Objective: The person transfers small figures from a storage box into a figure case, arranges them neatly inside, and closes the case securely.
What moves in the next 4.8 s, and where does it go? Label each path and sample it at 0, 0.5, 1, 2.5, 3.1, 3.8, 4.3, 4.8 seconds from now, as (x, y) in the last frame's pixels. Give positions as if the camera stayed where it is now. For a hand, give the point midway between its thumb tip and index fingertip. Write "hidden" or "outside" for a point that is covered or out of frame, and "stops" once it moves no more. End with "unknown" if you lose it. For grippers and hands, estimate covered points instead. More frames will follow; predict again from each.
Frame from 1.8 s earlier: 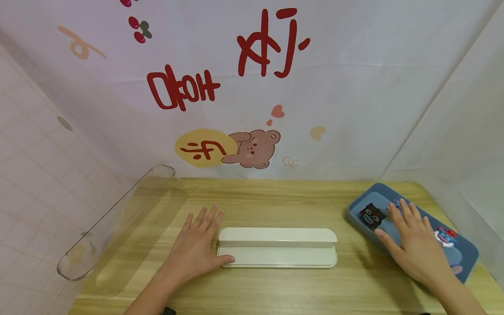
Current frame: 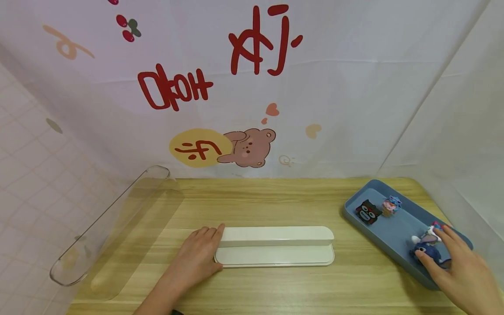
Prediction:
blue Stitch figure: (428, 253) (428, 253) (429, 254) (429, 247) (423, 236) (402, 230) (382, 227) (367, 224)
right hand: (430, 240) (436, 249) (433, 256) (435, 253) (430, 241) (407, 235) (389, 232) (372, 229)

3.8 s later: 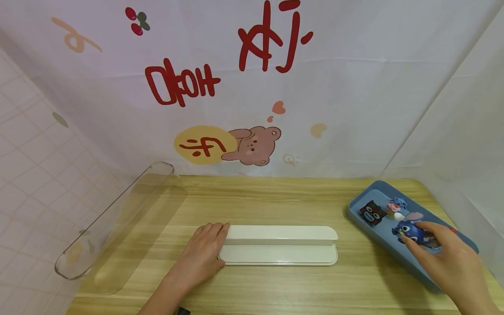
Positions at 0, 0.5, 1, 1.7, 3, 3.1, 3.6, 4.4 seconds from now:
blue Stitch figure: (410, 232) (391, 229) (376, 225) (355, 224) (304, 232) (298, 232) (282, 237) (259, 243)
right hand: (413, 237) (395, 233) (378, 230) (355, 228) (305, 236) (300, 237) (282, 242) (257, 249)

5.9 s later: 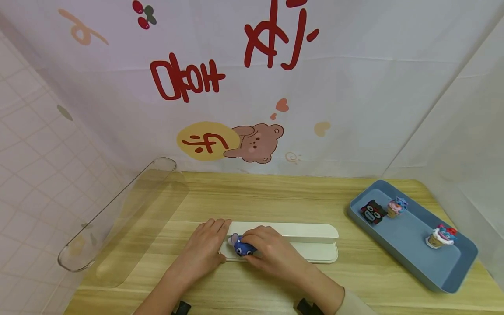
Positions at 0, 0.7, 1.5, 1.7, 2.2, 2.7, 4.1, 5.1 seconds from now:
right hand: (243, 252) (241, 251) (241, 251) (243, 251) (257, 240) (297, 222) (369, 203) (374, 212)

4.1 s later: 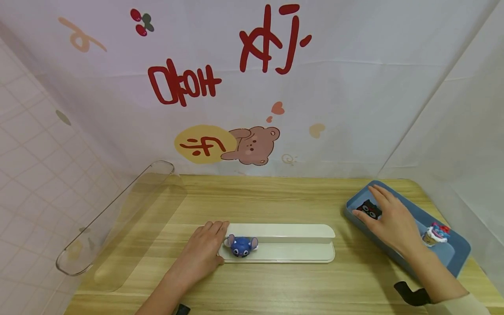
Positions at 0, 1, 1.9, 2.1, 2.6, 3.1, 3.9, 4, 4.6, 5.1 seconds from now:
black bear figure: (369, 211) (369, 211) (370, 208) (370, 206) (367, 204) (363, 203) (349, 203) (344, 203) (325, 209) (310, 217)
right hand: (364, 202) (369, 212) (374, 207) (374, 206) (372, 204) (370, 202) (356, 206) (352, 206) (330, 211) (315, 218)

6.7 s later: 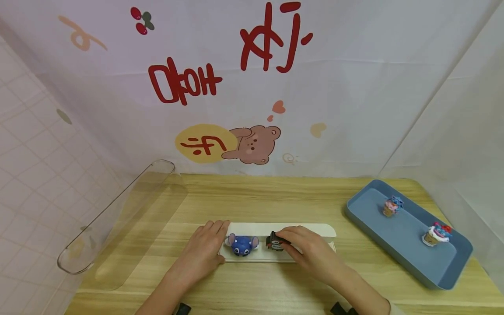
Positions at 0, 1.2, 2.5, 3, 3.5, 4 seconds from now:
right hand: (280, 243) (275, 244) (299, 228) (343, 215) (390, 212) (424, 209)

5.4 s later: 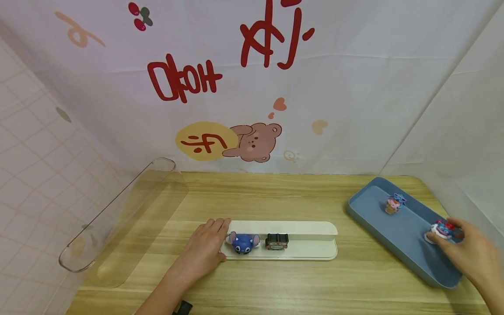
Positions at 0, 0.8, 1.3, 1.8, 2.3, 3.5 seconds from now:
red-topped white ice cream figure: (442, 231) (442, 230) (442, 227) (436, 222) (427, 218) (389, 215)
right hand: (444, 229) (444, 228) (443, 226) (437, 223) (427, 219) (389, 218)

